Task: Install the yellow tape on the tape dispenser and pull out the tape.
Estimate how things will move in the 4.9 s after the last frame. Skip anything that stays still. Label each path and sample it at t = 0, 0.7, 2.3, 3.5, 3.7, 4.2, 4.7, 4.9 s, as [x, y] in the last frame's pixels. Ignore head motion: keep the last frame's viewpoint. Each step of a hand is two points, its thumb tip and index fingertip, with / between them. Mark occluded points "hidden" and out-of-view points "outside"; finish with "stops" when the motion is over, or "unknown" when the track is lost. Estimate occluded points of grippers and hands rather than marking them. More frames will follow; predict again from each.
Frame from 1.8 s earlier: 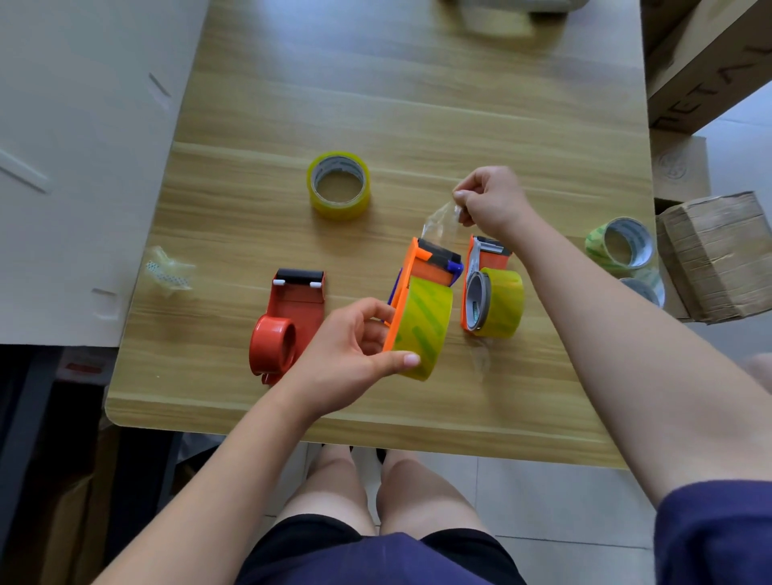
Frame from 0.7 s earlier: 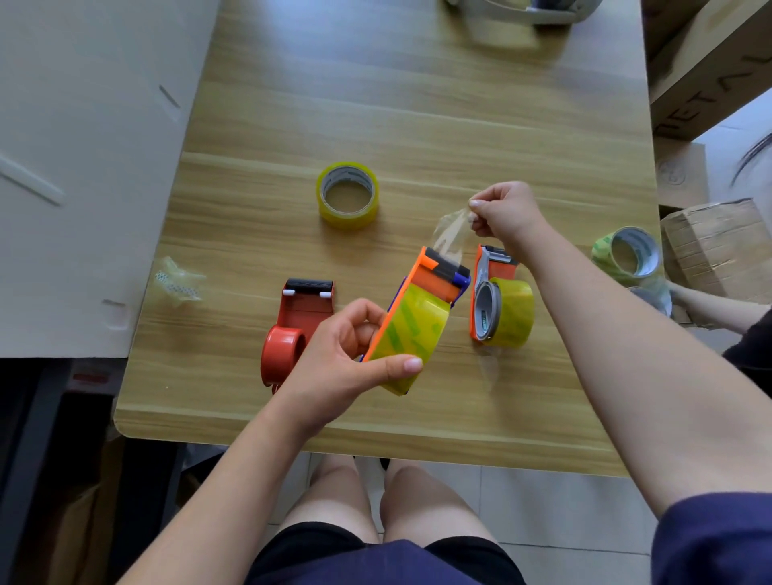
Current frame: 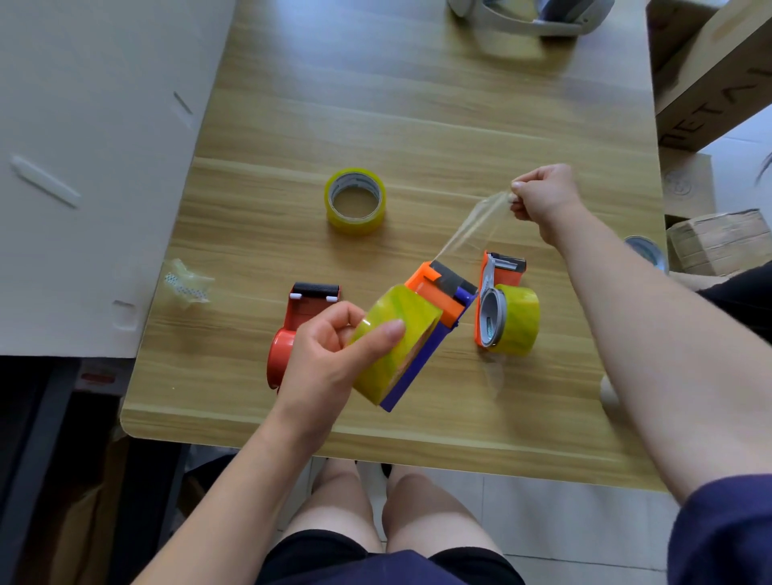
orange and blue tape dispenser with yellow tape: [413, 330] [394, 240] [417, 209] [396, 207] [420, 264] [423, 310] [429, 313] [430, 312]
left hand: [399, 336]/[382, 335] [347, 185]/[387, 193] [408, 144]/[415, 152] [358, 123]/[406, 144] [405, 225]/[423, 235] [417, 306]/[414, 301] [432, 341]/[425, 325] [434, 342]/[425, 328]
right hand: [516, 186]/[513, 187] [500, 239]/[484, 224] [453, 312]/[449, 291] [428, 305]/[436, 294] [400, 346]/[408, 335] [413, 382]/[418, 382] [419, 375]/[417, 382] [416, 373]/[419, 386]

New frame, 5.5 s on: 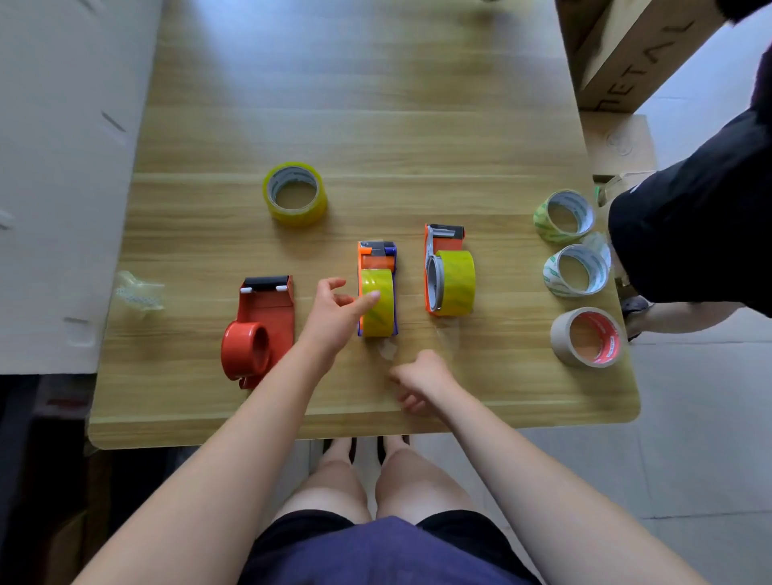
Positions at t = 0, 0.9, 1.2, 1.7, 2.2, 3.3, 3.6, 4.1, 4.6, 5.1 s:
red tape dispenser: [258, 332] [258, 332] [258, 332] [261, 337] [236, 341] [235, 344] [235, 349] [241, 356] [237, 366] [244, 356]
yellow tape roll: [296, 194] [296, 194] [296, 194] [296, 194] [296, 194] [265, 251] [279, 290] [277, 350] [243, 351] [231, 354]
left hand: [375, 291]/[346, 278] [179, 285]/[177, 281] [196, 316]/[189, 320] [236, 344]/[238, 357] [212, 308]/[203, 318] [215, 327]/[202, 332] [213, 330]/[210, 335] [215, 348]/[217, 341] [200, 368]/[241, 350] [228, 387]/[242, 346]
right hand: [393, 376]/[402, 382] [314, 238]/[313, 252] [290, 266]/[285, 279] [291, 342]/[282, 349] [291, 361]/[267, 361] [261, 258]/[271, 255] [265, 271]/[296, 274] [267, 322]/[287, 348] [230, 325]/[248, 341] [235, 343]/[250, 318]

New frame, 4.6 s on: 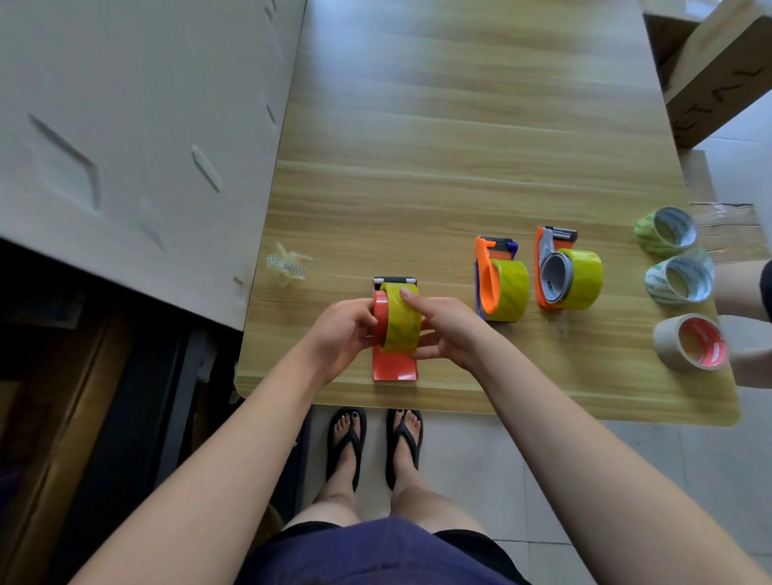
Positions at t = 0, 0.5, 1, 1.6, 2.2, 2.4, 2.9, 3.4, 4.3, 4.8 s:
red tape dispenser: [388, 332] [392, 324] [393, 324] [393, 324] [400, 328] [411, 325] [417, 326] [419, 320] [421, 318] [408, 324]
yellow tape roll: [401, 317] [390, 319] [389, 327] [388, 335] [396, 339] [405, 346] [410, 352] [414, 351] [414, 347] [395, 360]
left hand: [374, 326]/[398, 317] [388, 348]/[402, 313] [385, 352]/[395, 324] [396, 337]/[399, 328] [400, 352]/[400, 339] [405, 371]/[405, 348] [413, 379]/[413, 350] [415, 349]/[419, 347] [424, 334]/[419, 352] [410, 372]/[406, 361]
right hand: [399, 292]/[398, 311] [399, 308]/[401, 291] [396, 338]/[386, 312] [400, 327]/[397, 328] [425, 260]/[419, 262] [453, 249]/[445, 247] [447, 247]/[440, 245] [451, 241]/[444, 240] [460, 219]/[455, 219] [457, 197]/[453, 196]

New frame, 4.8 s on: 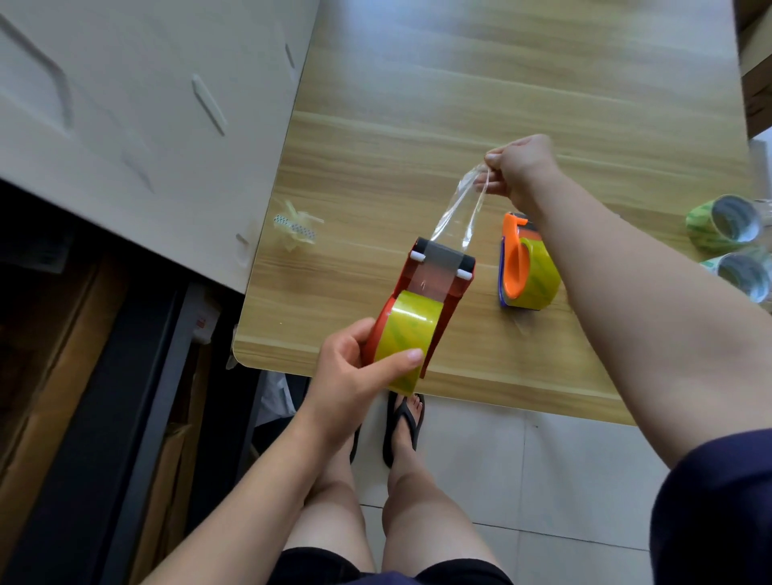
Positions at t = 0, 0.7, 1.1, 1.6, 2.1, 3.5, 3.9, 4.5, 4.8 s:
red tape dispenser: [425, 302] [414, 280] [390, 236] [389, 252] [400, 237] [340, 254] [327, 187] [381, 176] [412, 236]
yellow tape roll: [405, 340] [386, 312] [349, 247] [359, 226] [362, 206] [288, 212] [246, 156] [324, 141] [381, 207]
left hand: [422, 356]/[418, 343] [381, 309]/[389, 308] [339, 208]/[353, 225] [360, 180]/[375, 191] [362, 153]/[375, 169] [227, 84]/[280, 156] [151, 35]/[220, 80] [297, 62]/[327, 96] [388, 159]/[402, 181]
right hand: [490, 165]/[487, 163] [509, 196]/[499, 180] [476, 246]/[459, 237] [421, 316]/[411, 301] [424, 287]/[423, 285] [544, 143]/[549, 142] [520, 187]/[526, 186] [416, 307]/[413, 315] [409, 329]/[408, 334]

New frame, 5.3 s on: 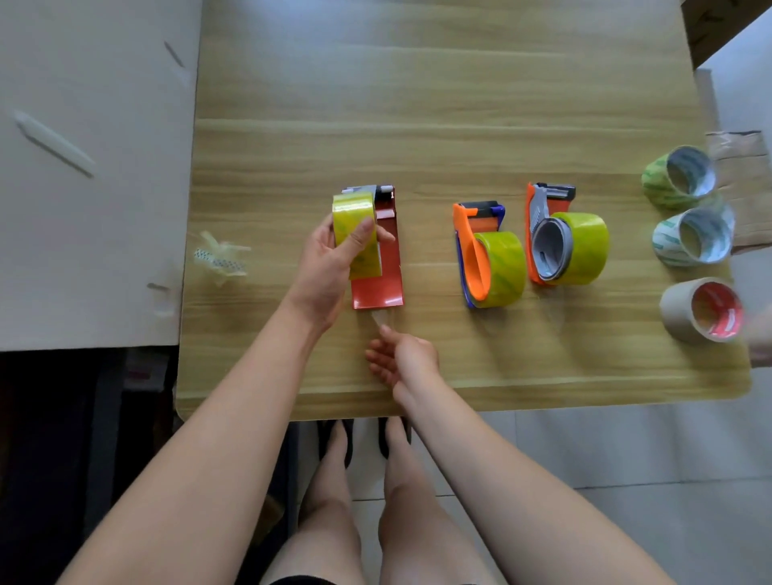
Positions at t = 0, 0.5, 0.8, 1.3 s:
yellow tape roll: [356, 235] [364, 256] stops
left hand: [372, 219]/[378, 222] [387, 261]/[383, 250] [386, 264]/[383, 250] [391, 267]/[383, 257]

